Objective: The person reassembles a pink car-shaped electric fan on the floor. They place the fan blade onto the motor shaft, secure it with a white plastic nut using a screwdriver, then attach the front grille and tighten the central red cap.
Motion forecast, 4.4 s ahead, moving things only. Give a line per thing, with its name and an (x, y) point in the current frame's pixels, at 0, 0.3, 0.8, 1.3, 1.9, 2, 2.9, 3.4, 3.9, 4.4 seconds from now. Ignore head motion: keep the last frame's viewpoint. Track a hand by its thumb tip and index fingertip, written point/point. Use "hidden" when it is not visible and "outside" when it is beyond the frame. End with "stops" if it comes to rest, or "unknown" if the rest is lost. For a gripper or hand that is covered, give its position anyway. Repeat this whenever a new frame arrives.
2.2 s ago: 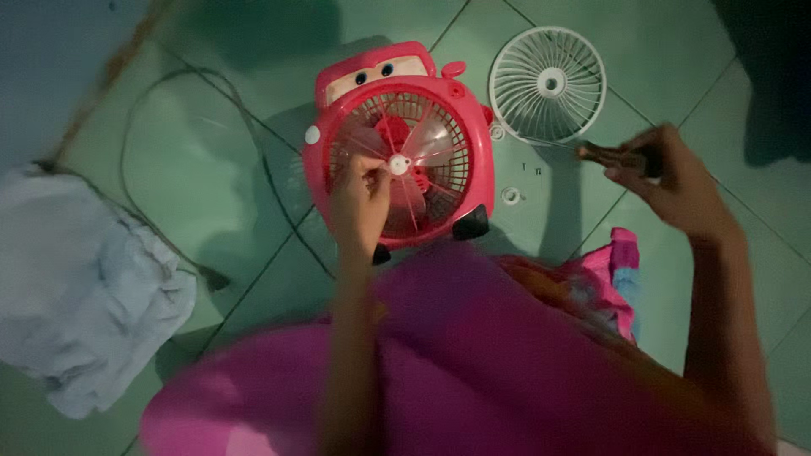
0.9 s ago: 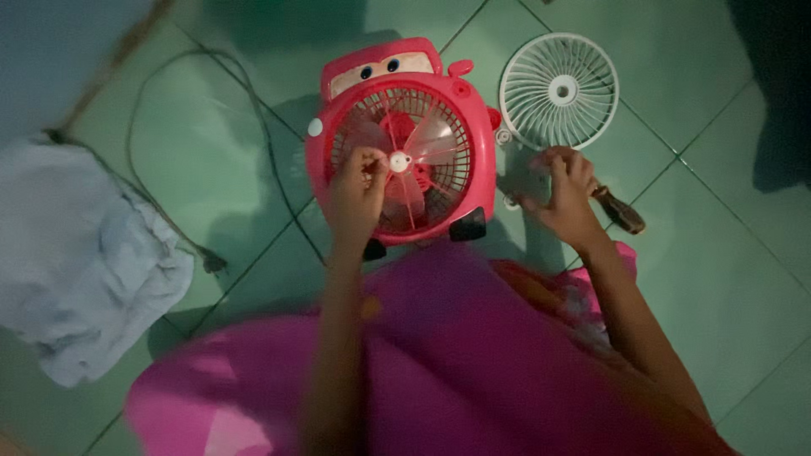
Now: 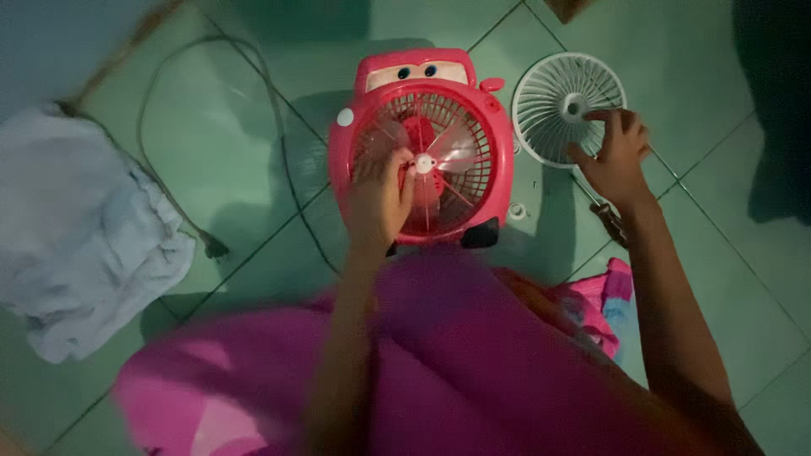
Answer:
round white fan grille: (570, 109) (570, 109) (570, 109) (567, 108) (600, 93) (605, 89) (408, 158) (404, 163) (414, 163) (416, 164)
left hand: (413, 169)/(407, 159) (403, 175)/(391, 158) (425, 197)/(412, 156) (417, 182)/(407, 156) (409, 177)/(402, 155) (409, 180)/(401, 158) (357, 180)/(357, 160) (351, 187)/(347, 168) (358, 192)/(354, 176) (359, 189)/(354, 174)
right hand: (571, 155)/(591, 116) (548, 178)/(570, 123) (513, 231)/(530, 177) (529, 172)/(573, 104) (548, 164)/(602, 100) (555, 170)/(612, 96) (425, 246)/(418, 181) (396, 235)/(406, 176) (407, 226)/(431, 173) (404, 256)/(406, 202)

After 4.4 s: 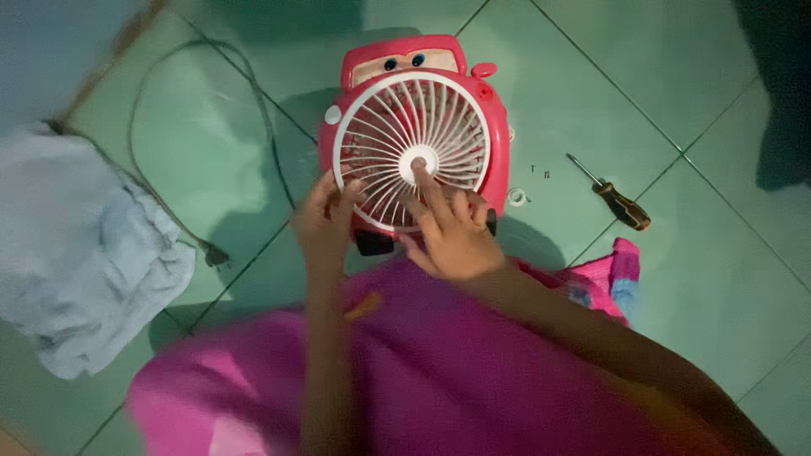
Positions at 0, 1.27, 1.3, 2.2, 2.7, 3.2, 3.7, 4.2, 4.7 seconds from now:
white plastic nut: (517, 198) (518, 202) (518, 202) (403, 140) (420, 137) (423, 151) (421, 154) (415, 160) hidden
small white plastic retainer: (511, 133) (511, 133) (511, 133) hidden hidden hidden hidden hidden (541, 138)
left hand: (356, 183)/(350, 167) (435, 185)/(406, 141) (434, 184)/(407, 142) (428, 184)/(412, 157) (426, 184)/(418, 159) (436, 187)/(400, 152) (436, 185)/(409, 146) (433, 186)/(409, 150) (429, 185)/(422, 154)
right hand: (407, 248)/(405, 192) (518, 210)/(523, 191) (519, 207)/(524, 190) (436, 153)/(426, 120) (431, 156)/(425, 132) (425, 173)/(425, 139) (425, 169)/(426, 140) (443, 176)/(435, 148) (532, 146)/(537, 125)

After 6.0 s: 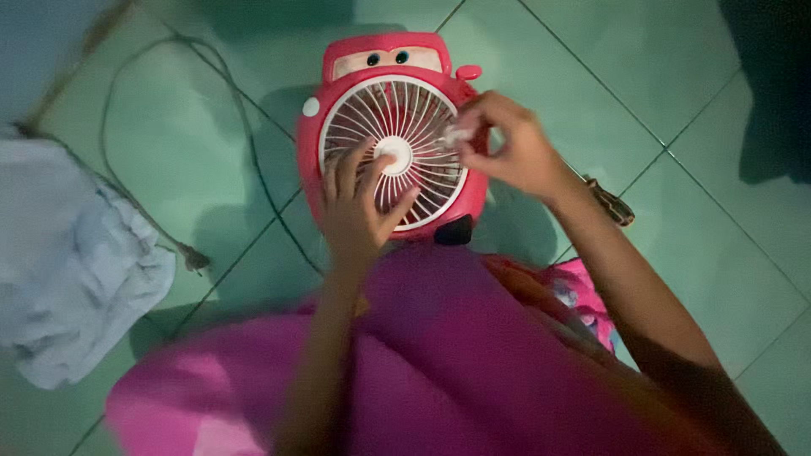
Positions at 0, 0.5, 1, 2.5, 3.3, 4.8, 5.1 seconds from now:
small white plastic retainer: (454, 136) (390, 155) (384, 159) (398, 162) (395, 166) (388, 167) (386, 167)
left hand: (414, 192)/(384, 156) (408, 194)/(361, 147) (393, 187)/(374, 150) (405, 175)/(391, 156) (404, 178)/(392, 155) stops
right hand: (463, 150)/(463, 130) (390, 170)/(388, 144) (388, 174)/(391, 147) (543, 133)/(548, 107) (524, 137)/(522, 128) (404, 173)/(401, 162) (411, 181)/(404, 169)

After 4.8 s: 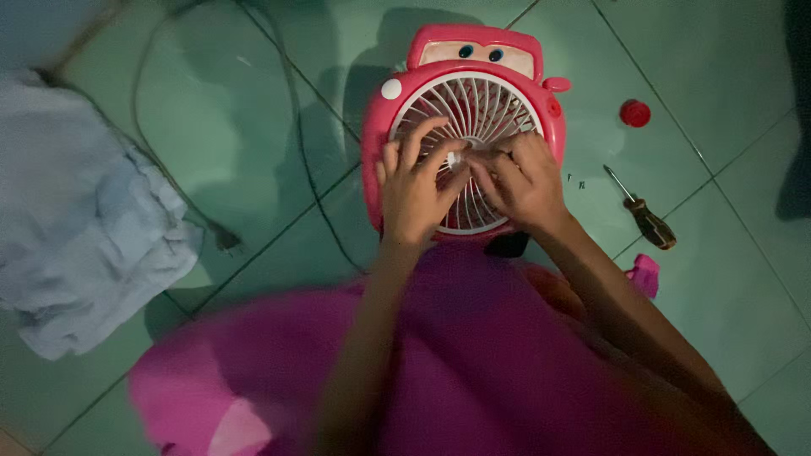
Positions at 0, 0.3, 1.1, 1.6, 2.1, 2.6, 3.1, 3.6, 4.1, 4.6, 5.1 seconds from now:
black and yellow screwdriver: (642, 214) (642, 214) (638, 212) (656, 170) (636, 99) (540, 100) (528, 97) (536, 107) (525, 98) (527, 89) (516, 102)
right hand: (475, 166)/(476, 155) (479, 175)/(477, 162) (633, 224)/(635, 213) (669, 188)/(676, 182) (659, 89)/(643, 93) (529, 103)/(574, 70) (504, 112)/(547, 65) (499, 115)/(552, 74) (489, 112)/(542, 72) (494, 103)/(538, 63) (472, 122)/(518, 66)

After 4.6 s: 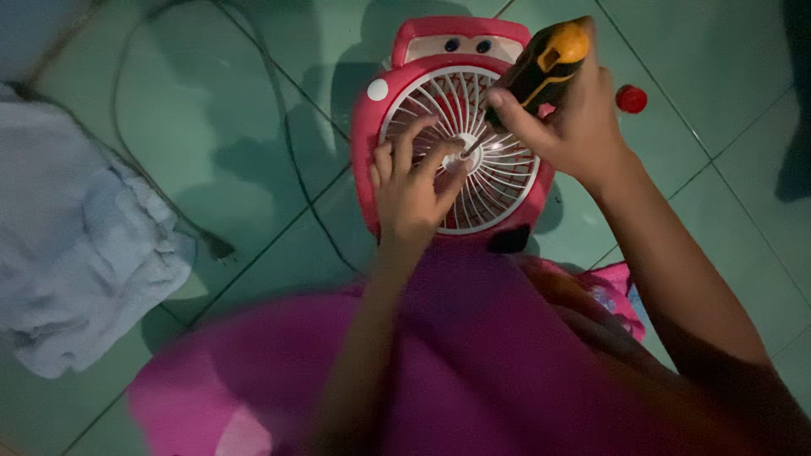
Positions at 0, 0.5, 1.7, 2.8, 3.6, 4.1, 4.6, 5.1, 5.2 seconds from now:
black and yellow screwdriver: (527, 84) (516, 98) (497, 123) (492, 104) (475, 140) (475, 117) (492, 128) (475, 140) (472, 136)
right hand: (493, 101)/(539, 56) (470, 121)/(518, 60) (471, 148)/(502, 93) (500, 125)/(476, 66) (476, 169)/(465, 115) (484, 147)/(441, 84) (445, 150)/(461, 89) (467, 128)/(511, 95) (477, 126)/(487, 66)

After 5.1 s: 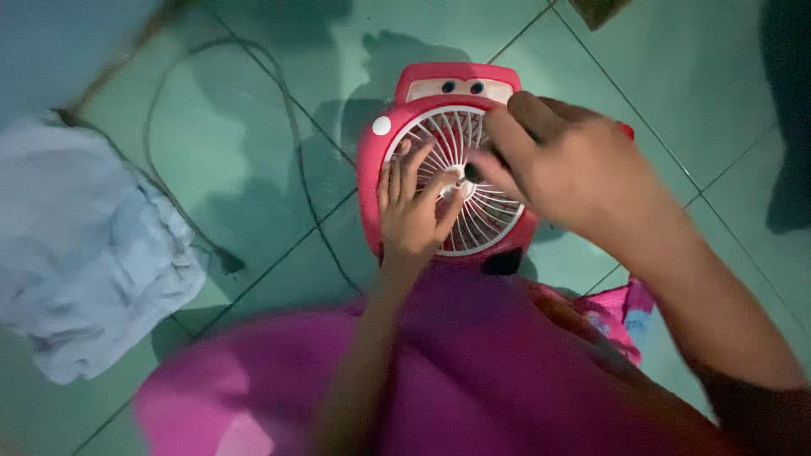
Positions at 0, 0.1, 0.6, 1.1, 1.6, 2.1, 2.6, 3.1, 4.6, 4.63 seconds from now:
black and yellow screwdriver: (479, 170) (476, 166) (483, 188) (480, 169) (478, 169) (479, 163) (472, 167) (482, 171) (474, 170) (474, 171)
right hand: (472, 159)/(510, 133) (481, 157)/(489, 108) (525, 193)/(505, 197) (498, 189)/(501, 138) (525, 173)/(504, 123) (533, 158)/(517, 147) (524, 172)/(495, 137) (509, 163)/(505, 144) (502, 169)/(499, 158) (497, 167)/(511, 159)

